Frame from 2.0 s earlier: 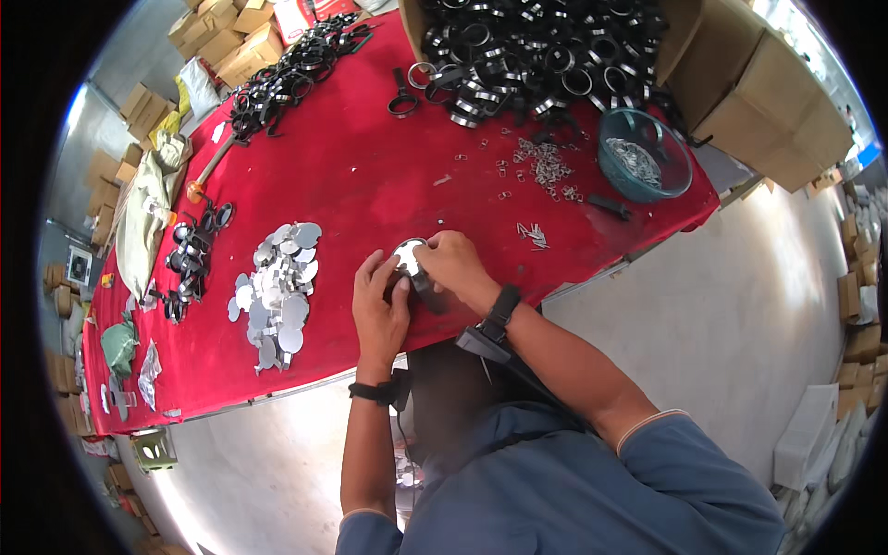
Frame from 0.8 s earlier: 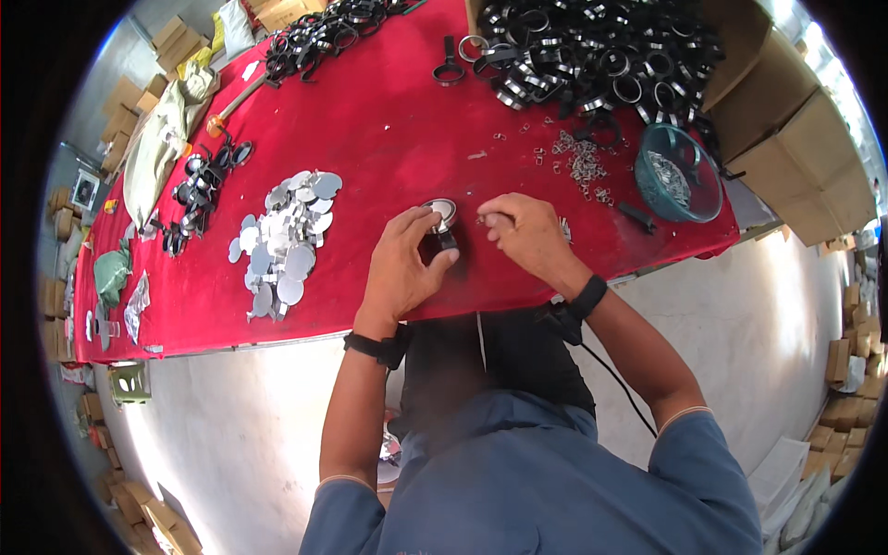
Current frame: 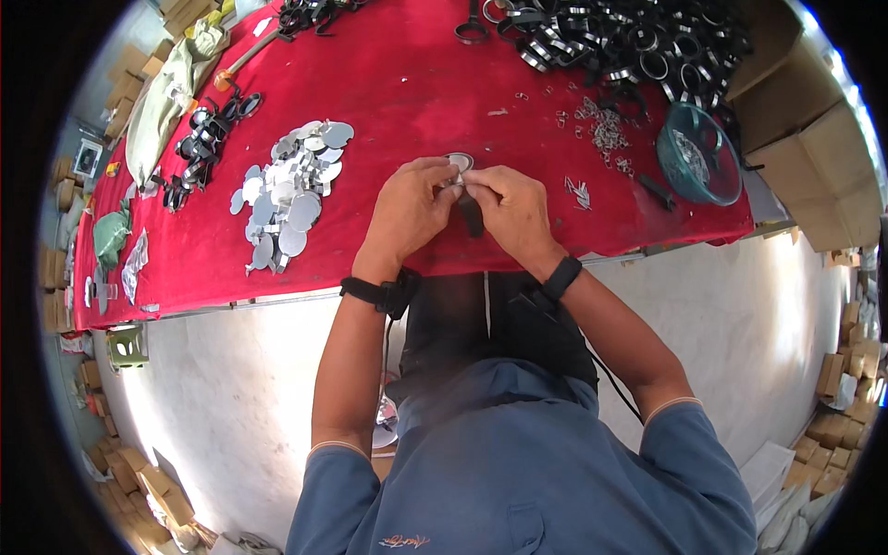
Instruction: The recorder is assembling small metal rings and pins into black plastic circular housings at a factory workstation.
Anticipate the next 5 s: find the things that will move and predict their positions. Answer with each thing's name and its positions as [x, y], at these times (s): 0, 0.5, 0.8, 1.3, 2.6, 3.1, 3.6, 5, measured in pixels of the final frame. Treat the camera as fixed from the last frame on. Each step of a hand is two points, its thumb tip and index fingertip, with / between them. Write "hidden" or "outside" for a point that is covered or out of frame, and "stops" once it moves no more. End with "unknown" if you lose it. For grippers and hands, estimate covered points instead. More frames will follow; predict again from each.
black plastic ring housing with handle: [466, 198] [462, 188] [460, 187] [461, 187] [460, 192] [461, 190] [461, 189] [441, 187]
small metal pin: hidden hidden [587, 209] [593, 207] [458, 182] [466, 182] [466, 187] hidden
short black hand tool: [656, 191] [656, 191] [656, 191] [656, 191] [656, 191] [656, 191] [656, 191] [633, 188]
left hand: [455, 188]/[454, 169] [449, 190]/[451, 169] [448, 189]/[450, 169] [449, 188]/[451, 168] [449, 189]/[451, 168] [454, 191]/[455, 169] [448, 193]/[452, 169] [430, 189]/[436, 165]
right hand: [476, 185]/[469, 175] [596, 199]/[596, 186] [597, 210]/[598, 206] [597, 209]/[600, 205] [467, 180]/[465, 182] [474, 196]/[471, 182] [477, 185]/[474, 181] [634, 197]/[638, 188]

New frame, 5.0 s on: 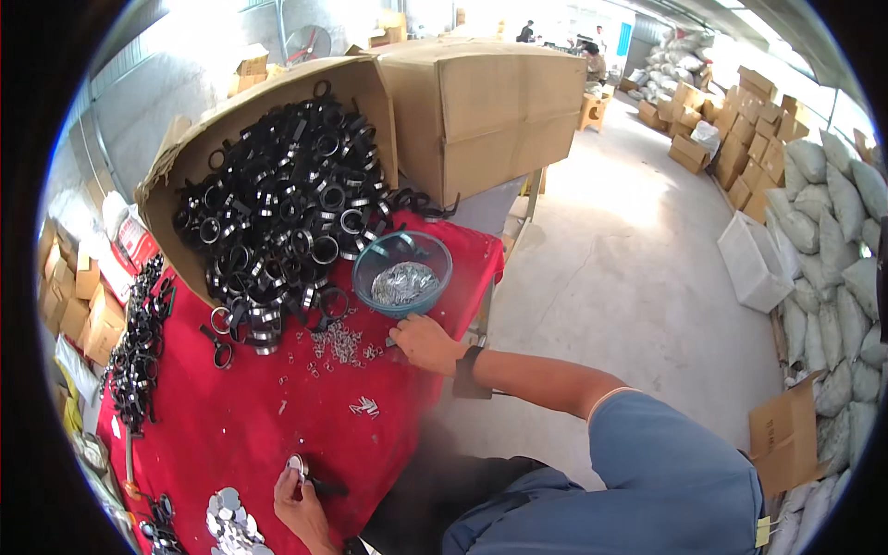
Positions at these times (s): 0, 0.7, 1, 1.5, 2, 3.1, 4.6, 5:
black plastic ring housing with handle: [308, 477] [318, 462] [319, 471] [314, 466] [319, 468] [322, 467] [325, 461] [322, 459]
round silver metal lid with tab: [296, 463] [306, 449] [306, 458] [306, 456] [303, 454] stops
short black hand tool: [395, 347] [329, 437] [322, 455] [323, 462] hidden [373, 422] [335, 434] [329, 444]
left hand: [305, 485]/[292, 468] [346, 468]/[306, 452] [343, 471]/[307, 459] [339, 467]/[306, 451] [326, 474]/[303, 458] [321, 475]/[306, 456] [345, 466]/[307, 450] [336, 457]/[307, 445]
right hand: [404, 349]/[400, 341] [337, 446]/[332, 437] [328, 463]/[329, 449] [326, 472]/[336, 457] [324, 429]/[319, 419] [321, 456]/[323, 459] [345, 442]/[337, 434] [329, 456]/[328, 442]

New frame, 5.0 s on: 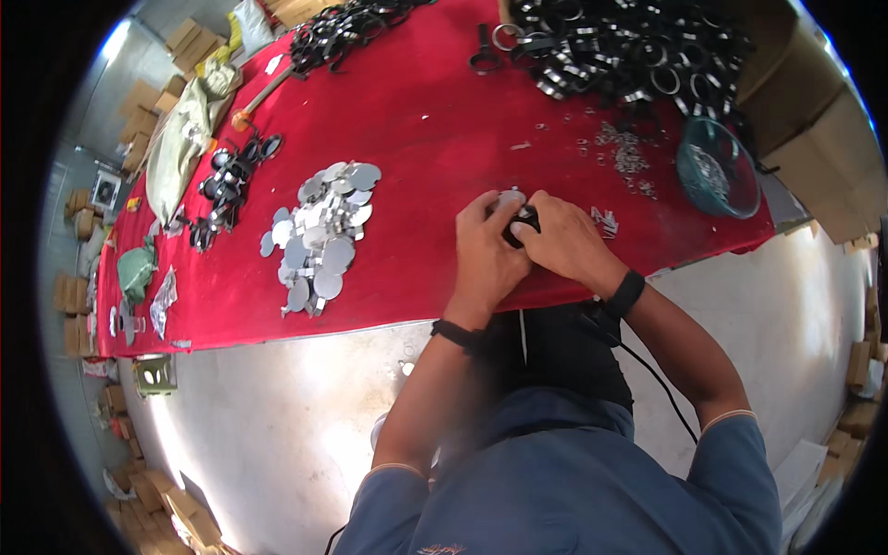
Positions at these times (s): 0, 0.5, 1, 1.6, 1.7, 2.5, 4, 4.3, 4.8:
short black hand tool: [529, 216] [520, 219] [533, 233] [557, 204] [561, 204] [605, 208] stops
left hand: [528, 233]/[514, 199] [517, 235]/[513, 203] [523, 251]/[508, 202] [523, 241]/[506, 200] [521, 239]/[507, 201] [506, 228]/[502, 203] [507, 228]/[488, 201] [510, 232]/[495, 205] [508, 238]/[493, 208]
right hand: [524, 227]/[531, 215] [514, 230]/[530, 224] [540, 230]/[540, 228] [544, 209]/[545, 194] [548, 204]/[550, 189] [516, 215]/[512, 222] [521, 217]/[512, 199] [522, 218]/[511, 203] [521, 225]/[510, 211]

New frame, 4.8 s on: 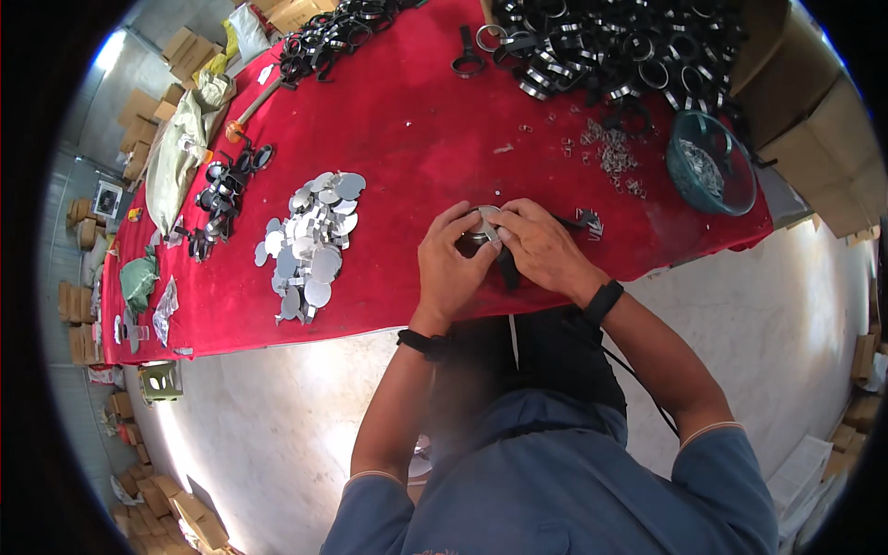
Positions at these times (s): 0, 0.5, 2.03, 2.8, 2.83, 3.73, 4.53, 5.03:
black plastic ring housing with handle: [488, 240] [485, 217] [489, 218] [491, 221] [492, 220] [491, 216] stops
round silver metal lid with tab: [488, 216] [483, 194] [481, 194] [482, 195] [483, 195] [485, 194] stops
short black hand tool: [572, 223] [572, 223] [572, 223] [572, 223] [572, 223] [572, 223] [551, 216] [495, 211]
left hand: [494, 244]/[479, 215] [488, 220]/[480, 196] [483, 221]/[477, 196] [487, 219]/[478, 193] [486, 220]/[478, 194] [487, 220]/[479, 194] [511, 233]/[482, 192] [510, 225]/[489, 194]
right hand: [506, 231]/[494, 217] [501, 203]/[491, 189] [493, 205]/[494, 211] [518, 220]/[507, 202] [520, 218]/[511, 201] [504, 209]/[500, 203] [558, 211]/[554, 208] [500, 211]/[514, 202]

